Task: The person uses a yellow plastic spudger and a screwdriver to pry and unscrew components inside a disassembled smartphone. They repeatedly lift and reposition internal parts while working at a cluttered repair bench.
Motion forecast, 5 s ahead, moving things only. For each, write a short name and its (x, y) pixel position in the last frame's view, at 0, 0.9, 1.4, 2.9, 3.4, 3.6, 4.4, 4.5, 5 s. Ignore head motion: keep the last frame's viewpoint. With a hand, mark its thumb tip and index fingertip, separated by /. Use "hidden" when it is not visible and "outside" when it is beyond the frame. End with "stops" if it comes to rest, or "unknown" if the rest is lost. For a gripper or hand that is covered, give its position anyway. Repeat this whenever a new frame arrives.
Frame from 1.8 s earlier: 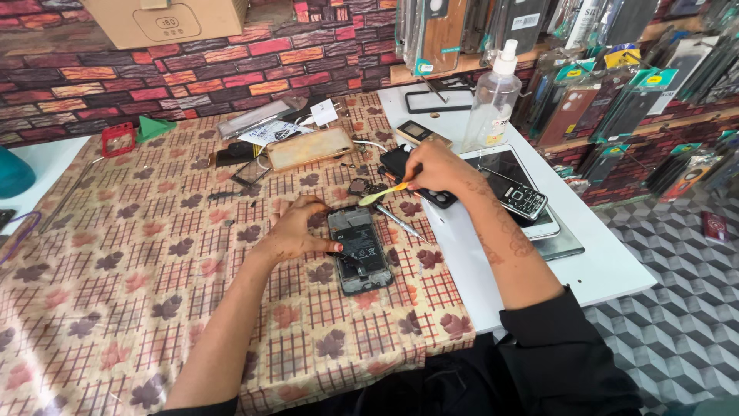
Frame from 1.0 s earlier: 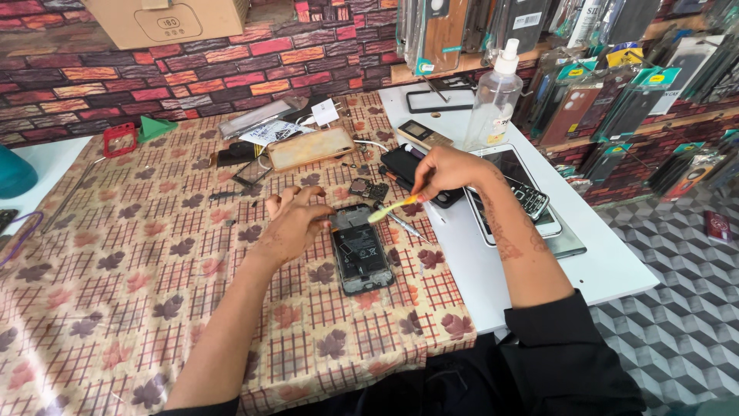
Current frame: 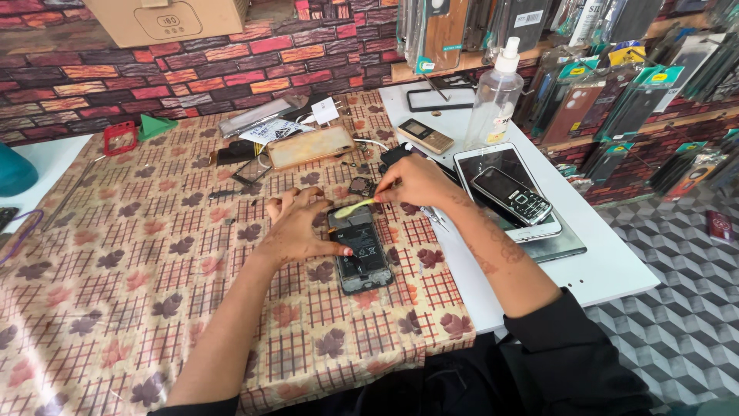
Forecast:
yellow plastic brush-like spudger: (372, 201) (360, 207) (365, 202) (381, 200) (397, 193) (383, 200) (376, 195) (368, 198) (377, 192)
right hand: (379, 203)/(381, 193) (369, 212)/(371, 201) (375, 205)/(378, 198) (384, 203)/(389, 196) (406, 192)/(406, 185) (391, 200)/(390, 194) (382, 198)/(384, 193) (372, 200)/(375, 195) (389, 188)/(391, 186)

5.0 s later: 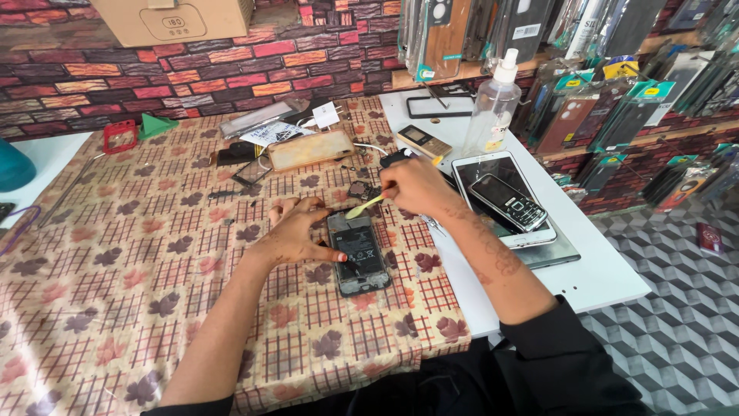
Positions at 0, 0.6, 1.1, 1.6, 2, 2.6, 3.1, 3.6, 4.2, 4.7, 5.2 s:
yellow plastic brush-like spudger: (379, 199) (393, 195) (403, 219) (398, 224) stops
small phone circuit board: (364, 190) (364, 190) (364, 190) (364, 190) (361, 193) (364, 180) (349, 192) (351, 218) stops
left hand: (341, 269)/(325, 214) (347, 257)/(327, 212) (349, 257)/(325, 216) (340, 221)/(324, 200) (335, 265)/(326, 227) (337, 234)/(333, 225) (334, 233)/(333, 226) (335, 229)/(333, 222) stops
right hand: (388, 193)/(391, 192) (409, 189)/(407, 187) (400, 198)/(400, 185) (374, 205)/(365, 180) (372, 207)/(379, 190) (371, 181)/(377, 173) (361, 193)/(362, 189) (355, 209)/(348, 204) (361, 202)/(354, 197) stops

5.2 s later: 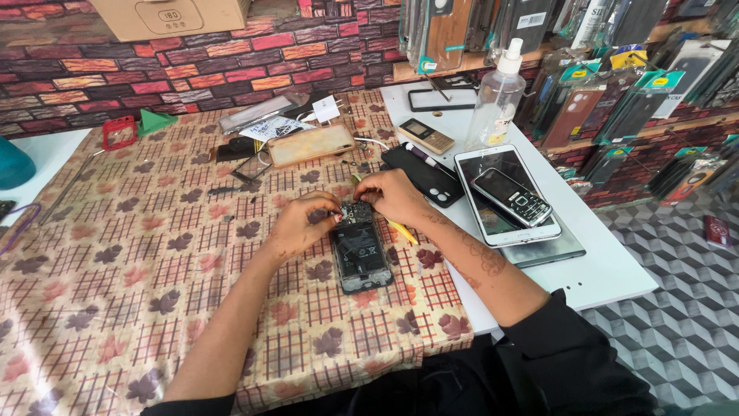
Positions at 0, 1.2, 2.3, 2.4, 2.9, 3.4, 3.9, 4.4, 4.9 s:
silver precision screwdriver: hidden hidden hidden hidden hidden (427, 213) (374, 168) (344, 187) (334, 199)
left hand: (337, 221)/(336, 214) (312, 225)/(333, 210) (324, 238)/(315, 218) (343, 246)/(329, 207) (345, 240)/(329, 208) (342, 227)/(330, 211) (342, 228)/(325, 214) (292, 207)/(291, 202) (292, 213)/(293, 205)
right hand: (364, 199)/(357, 194) (378, 198)/(370, 199) (388, 184)/(374, 162) (390, 178)/(383, 161) (379, 182)/(378, 178) (399, 201)/(407, 185) (382, 148)/(387, 133) (358, 174)/(366, 165) (347, 186)/(354, 177)

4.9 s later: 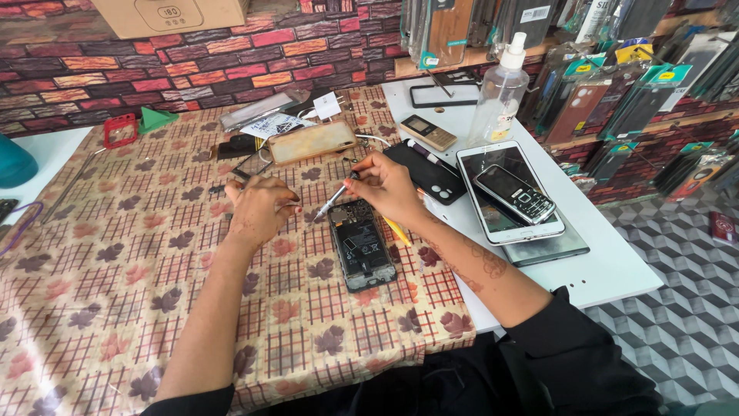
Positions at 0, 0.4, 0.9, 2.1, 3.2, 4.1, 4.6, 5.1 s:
silver precision screwdriver: (335, 196) (334, 200) (332, 201) (351, 189) (352, 189) (353, 188) (358, 181) (350, 187)
left hand: (293, 211)/(293, 202) (298, 211)/(294, 203) (299, 212)/(295, 203) (303, 214)/(298, 204) (300, 218)/(301, 207) (330, 228)/(322, 211) (330, 229)/(322, 214) (324, 225)/(315, 207)
right hand: (347, 183)/(355, 174) (345, 188)/(351, 178) (342, 189)/(350, 179) (361, 167)/(368, 159) (361, 169)/(368, 159) (360, 170)/(367, 161) (366, 160)/(372, 151) (356, 171)/(364, 161)

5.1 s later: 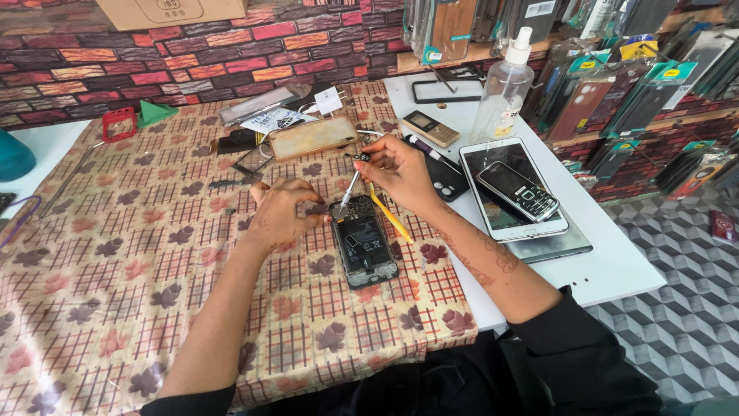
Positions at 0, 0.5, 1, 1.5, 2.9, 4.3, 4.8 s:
right hand: (358, 167)/(366, 157) (357, 168)/(365, 156) (358, 168)/(365, 159) (357, 170)/(364, 157) (358, 170)/(365, 158) (351, 176)/(353, 157) (342, 188)/(345, 150)

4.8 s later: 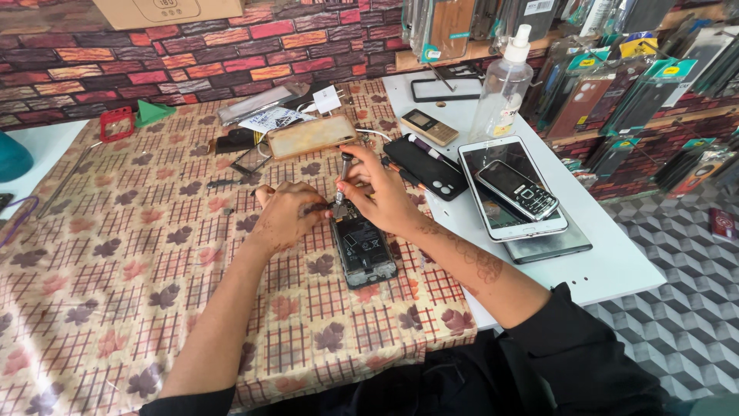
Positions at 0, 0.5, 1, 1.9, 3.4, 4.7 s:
silver precision screwdriver: (343, 181) (339, 185) (336, 190) (338, 186) hidden (330, 200)
right hand: (341, 187)/(343, 149) (339, 193)/(340, 154) (336, 196)/(335, 158) (338, 194)/(339, 155) (314, 225)/(311, 197) (324, 212)/(336, 174)

